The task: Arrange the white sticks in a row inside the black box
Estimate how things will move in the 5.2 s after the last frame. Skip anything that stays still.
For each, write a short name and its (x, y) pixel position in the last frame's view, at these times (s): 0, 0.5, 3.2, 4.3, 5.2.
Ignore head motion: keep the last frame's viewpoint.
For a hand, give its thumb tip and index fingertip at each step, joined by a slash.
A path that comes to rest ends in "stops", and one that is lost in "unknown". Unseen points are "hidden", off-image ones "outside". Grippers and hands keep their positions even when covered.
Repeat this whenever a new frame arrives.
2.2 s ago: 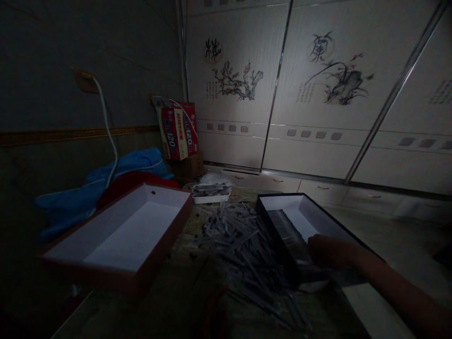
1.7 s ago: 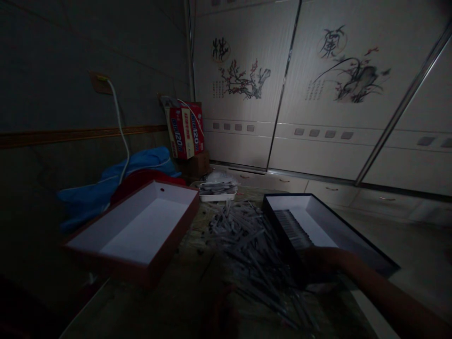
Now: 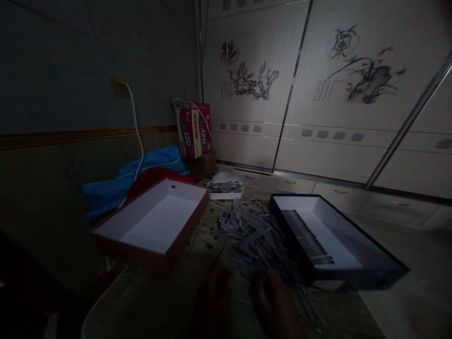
white pen-like stick with dark tip: (249, 280) (264, 280) hidden (253, 278) (243, 281)
left hand: (228, 278)/(230, 272) (227, 253)/(234, 252) unknown
right hand: (259, 283)/(258, 288) (269, 282)/(269, 281) (234, 261)/(229, 260) (262, 282)/(260, 283) (252, 288)/(253, 285)

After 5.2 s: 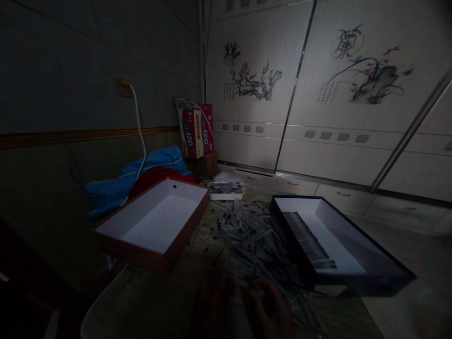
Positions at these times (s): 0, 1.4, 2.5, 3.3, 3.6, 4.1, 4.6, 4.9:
white pen-like stick with dark tip: (242, 283) (242, 286) (240, 285) (240, 285) (239, 283) (241, 287) (226, 277) (226, 279)
right hand: (251, 291)/(252, 288) (256, 302)/(249, 292) (252, 299)/(246, 292) (251, 301)/(246, 292) (253, 302)/(247, 291) (250, 313)/(245, 303) (257, 270)/(249, 269) (248, 261)/(243, 258)

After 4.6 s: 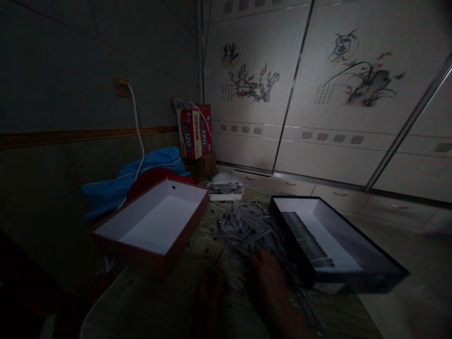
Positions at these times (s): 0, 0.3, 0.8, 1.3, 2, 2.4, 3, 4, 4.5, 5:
white pen-like stick with dark tip: (227, 277) (227, 279) (229, 280) (228, 282) (232, 284) (229, 277) hidden (251, 288) (249, 297) (247, 287)
left hand: (223, 277)/(221, 276) (220, 274)/(218, 272) (221, 279)/(220, 273) (221, 272)/(222, 269) (223, 272)/(223, 271) (220, 274)/(222, 272) (214, 270)/(216, 268) (240, 301)/(241, 282) (242, 306)/(244, 291) unknown
right hand: (257, 269)/(250, 269) (248, 261)/(243, 258) (258, 270)/(249, 268) (250, 271)/(241, 272) (253, 235)/(254, 232) (274, 233)/(273, 230) (249, 310)/(244, 312) unknown

